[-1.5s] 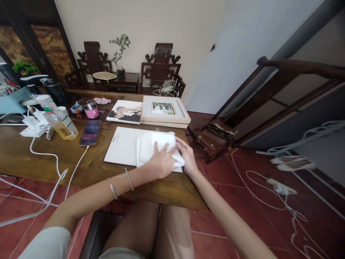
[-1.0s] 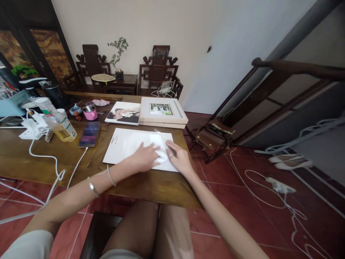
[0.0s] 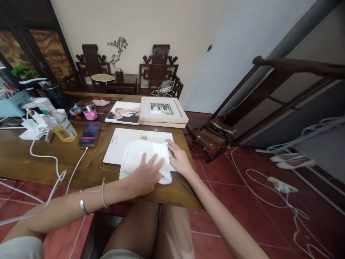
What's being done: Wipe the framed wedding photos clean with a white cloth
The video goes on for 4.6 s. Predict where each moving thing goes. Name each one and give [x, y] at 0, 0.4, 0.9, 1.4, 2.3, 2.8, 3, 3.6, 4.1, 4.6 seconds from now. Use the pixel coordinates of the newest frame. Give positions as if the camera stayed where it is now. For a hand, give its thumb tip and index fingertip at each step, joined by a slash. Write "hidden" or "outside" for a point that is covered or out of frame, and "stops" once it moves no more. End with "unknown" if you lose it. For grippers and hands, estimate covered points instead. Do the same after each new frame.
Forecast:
folded white cloth: [146, 161] [145, 136] [144, 148] [143, 159] [133, 154] [123, 151] [120, 156] [112, 152] [117, 142] [117, 150]
left hand: [153, 176]/[158, 175] [155, 149]/[160, 146] [155, 163]/[157, 162] [155, 173]/[154, 173] [138, 170]/[146, 170] [125, 166]/[131, 169] [121, 174]/[128, 177] [114, 168]/[120, 172] [121, 155]/[126, 158] [121, 165]/[128, 167]

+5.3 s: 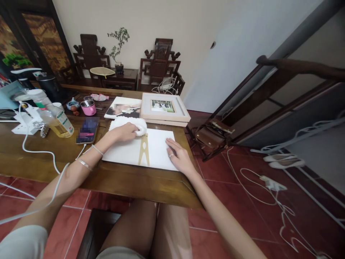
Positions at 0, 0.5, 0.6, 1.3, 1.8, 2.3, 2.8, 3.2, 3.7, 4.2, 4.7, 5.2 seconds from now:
folded white cloth: [128, 127] [144, 133] [145, 139] [147, 133] [147, 141] [161, 168] [153, 133] [147, 129] [147, 150] [148, 146] [140, 130] [123, 152]
left hand: [134, 133]/[134, 138] [152, 145]/[157, 145] [153, 155]/[157, 154] [157, 144]/[161, 143] [157, 158]/[160, 156] [174, 190]/[175, 186] [164, 141]/[165, 144] [157, 137]/[159, 139] [157, 165]/[159, 164] [157, 162]/[159, 161] [151, 136]/[152, 139] [127, 167]/[134, 168]
right hand: [168, 149]/[163, 141] [168, 149]/[162, 141] [168, 149]/[162, 141] [168, 149]/[163, 141] [170, 147]/[165, 139] [178, 140]/[172, 136] [169, 149]/[163, 144] stops

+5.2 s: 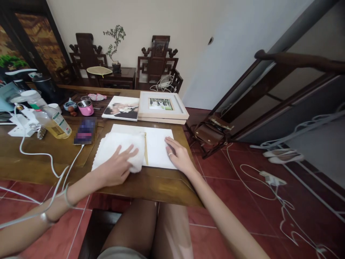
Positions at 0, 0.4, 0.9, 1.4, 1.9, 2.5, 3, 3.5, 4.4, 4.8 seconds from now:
folded white cloth: [121, 152] [119, 135] [114, 158] [115, 130] [106, 153] [120, 129] [113, 159] [130, 127] [146, 132] [146, 156]
left hand: [125, 167]/[133, 167] [125, 148]/[129, 151] [116, 176]/[124, 180] [121, 140]/[123, 144] [106, 170]/[113, 175] [128, 136]/[132, 139] [115, 177]/[123, 181] [141, 132]/[142, 136] [156, 145]/[160, 143] [159, 173]/[159, 172]

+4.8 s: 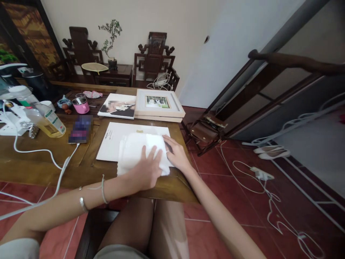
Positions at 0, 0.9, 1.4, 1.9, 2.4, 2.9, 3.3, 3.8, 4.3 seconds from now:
folded white cloth: [143, 155] [146, 165] [157, 130] [141, 136] [141, 131] [141, 162] [136, 128] [141, 143] [118, 127]
left hand: [155, 171]/[156, 170] [161, 185]/[162, 182] [166, 135]/[167, 139] [150, 152]/[152, 152] [152, 144]/[155, 142] [152, 181]/[154, 179] [139, 138]/[149, 140] [148, 157]/[154, 157] [124, 136]/[129, 138]
right hand: [166, 147]/[159, 138] [168, 140]/[164, 135] [165, 145]/[159, 142] stops

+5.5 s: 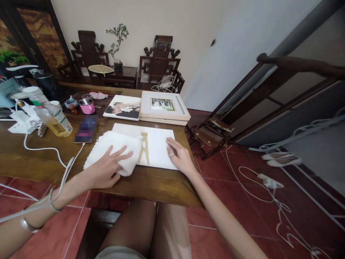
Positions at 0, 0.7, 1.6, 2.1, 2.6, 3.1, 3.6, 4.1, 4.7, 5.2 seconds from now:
folded white cloth: [115, 153] [113, 141] [121, 134] [118, 142] [139, 131] [143, 131] [146, 145] [147, 153] [148, 139] [156, 164]
left hand: [115, 173]/[122, 176] [116, 157]/[119, 161] [126, 147]/[130, 149] [123, 156]/[126, 159] [148, 141]/[149, 143] [152, 143]/[155, 143] [157, 163]/[159, 160] [159, 171]/[159, 170] [159, 156]/[161, 154] [169, 189]/[169, 186]
right hand: [168, 148]/[164, 140] [168, 148]/[163, 140] [168, 148]/[163, 140] [168, 148]/[164, 141] [168, 148]/[164, 140] [168, 147]/[163, 141] [169, 149]/[164, 139] [169, 148]/[163, 138] [170, 145]/[166, 137] [180, 139]/[170, 137]

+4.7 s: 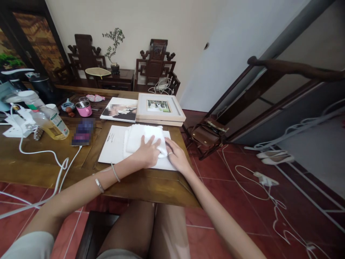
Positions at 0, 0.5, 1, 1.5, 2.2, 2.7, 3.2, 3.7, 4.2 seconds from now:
folded white cloth: [144, 141] [153, 165] [147, 133] [142, 130] [144, 137] [142, 144] [130, 136] [127, 142] [115, 156]
left hand: [156, 157]/[158, 156] [165, 189]/[166, 187] [158, 142]/[160, 144] [151, 137]/[152, 141] [154, 153]/[156, 151] [151, 160]/[154, 159] [138, 150]/[142, 152] [136, 155]/[141, 158] [117, 173]/[123, 179]
right hand: [167, 146]/[162, 138] [175, 140]/[167, 138] [165, 149]/[159, 142] stops

